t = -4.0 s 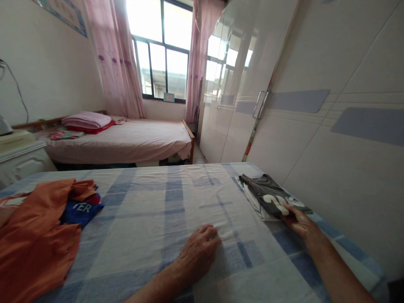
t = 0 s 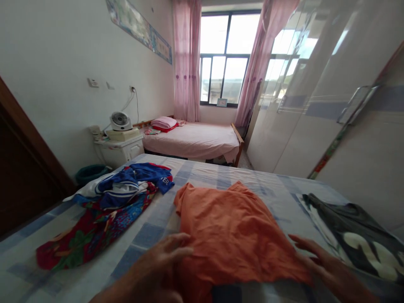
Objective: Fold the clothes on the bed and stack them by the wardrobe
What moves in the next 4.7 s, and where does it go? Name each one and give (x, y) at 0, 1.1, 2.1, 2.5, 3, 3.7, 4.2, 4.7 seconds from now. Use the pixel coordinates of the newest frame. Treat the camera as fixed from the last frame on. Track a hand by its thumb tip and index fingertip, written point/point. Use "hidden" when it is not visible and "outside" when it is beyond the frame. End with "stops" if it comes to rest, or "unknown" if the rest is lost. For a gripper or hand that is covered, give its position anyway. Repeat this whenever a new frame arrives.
orange T-shirt: (230, 234) (234, 229) (224, 211) (222, 198) (224, 189) (223, 212) stops
left hand: (180, 289)/(193, 250) (166, 187)/(168, 187) (157, 238)/(164, 236) unknown
right hand: (301, 257)/(289, 240) (315, 201)/(311, 198) (307, 259)/(300, 254) (280, 206)/(280, 208) unknown

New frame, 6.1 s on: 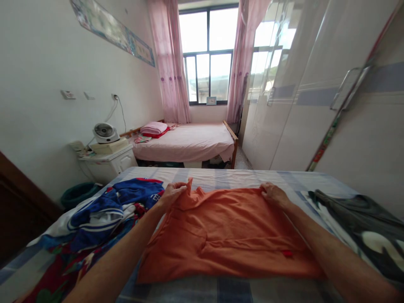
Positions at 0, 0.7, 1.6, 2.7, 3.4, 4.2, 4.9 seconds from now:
orange T-shirt: (230, 233) (231, 238) (226, 227) hidden (266, 230) (267, 233) (278, 238)
left hand: (190, 186)/(191, 187) (163, 231)/(169, 235) (169, 191)/(168, 196) unknown
right hand: (263, 190)/(259, 189) (290, 218)/(285, 216) (272, 196)/(271, 198) (290, 217)/(287, 210) (293, 217)/(287, 209) (300, 213)/(292, 206) (269, 288)/(263, 246)

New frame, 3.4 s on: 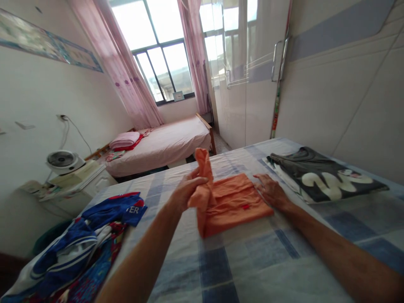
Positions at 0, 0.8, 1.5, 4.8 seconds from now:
orange T-shirt: (227, 200) (235, 203) (240, 203) hidden
left hand: (211, 181)/(211, 166) (201, 198)/(199, 193) (251, 226)/(248, 201) (81, 246)/(79, 248)
right hand: (256, 181)/(252, 177) (255, 177)/(250, 173) (235, 245)/(229, 214) unknown

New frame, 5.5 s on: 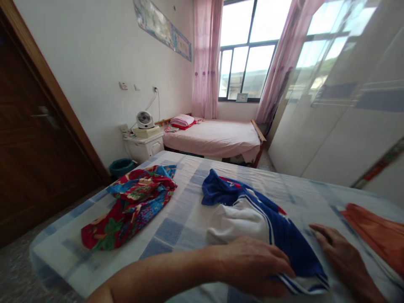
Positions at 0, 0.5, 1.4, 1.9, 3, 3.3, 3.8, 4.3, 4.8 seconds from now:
blue and white number 23 jersey: (256, 221) (247, 224) (254, 225) (255, 227) (259, 231) (254, 215) (259, 168) (240, 221) (232, 222)
left hand: (292, 295)/(300, 282) (224, 223)/(228, 222) (218, 196)/(222, 197) (182, 178)/(185, 176) (229, 186)/(228, 181) (220, 160)/(219, 160) (200, 133)/(203, 127) (180, 201)/(182, 201) (197, 190)/(200, 191)
right hand: (315, 232)/(309, 227) (277, 243)/(273, 222) (268, 237)/(265, 239) (350, 230)/(342, 234) (353, 230)/(341, 229) (346, 202)/(342, 207) unknown

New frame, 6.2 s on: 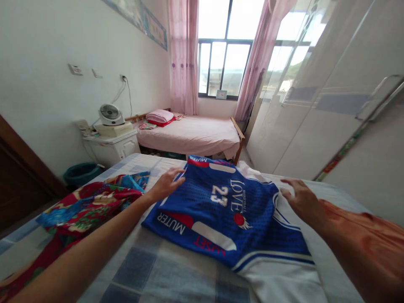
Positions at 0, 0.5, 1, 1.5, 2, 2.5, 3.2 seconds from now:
blue and white number 23 jersey: (227, 212) (227, 212) (227, 220) (223, 224) (223, 224) (223, 216) (220, 213)
left hand: (182, 180)/(184, 173) (156, 215)/(166, 213) (140, 241)/(159, 235) (171, 208)/(176, 201) (181, 187)/(181, 184) (183, 168)/(180, 167) (178, 165)/(178, 166)
right hand: (283, 188)/(281, 182) outside/(296, 290) outside (317, 250)/(310, 241) (301, 225)/(297, 227) (270, 196)/(264, 194) (266, 191)/(262, 188)

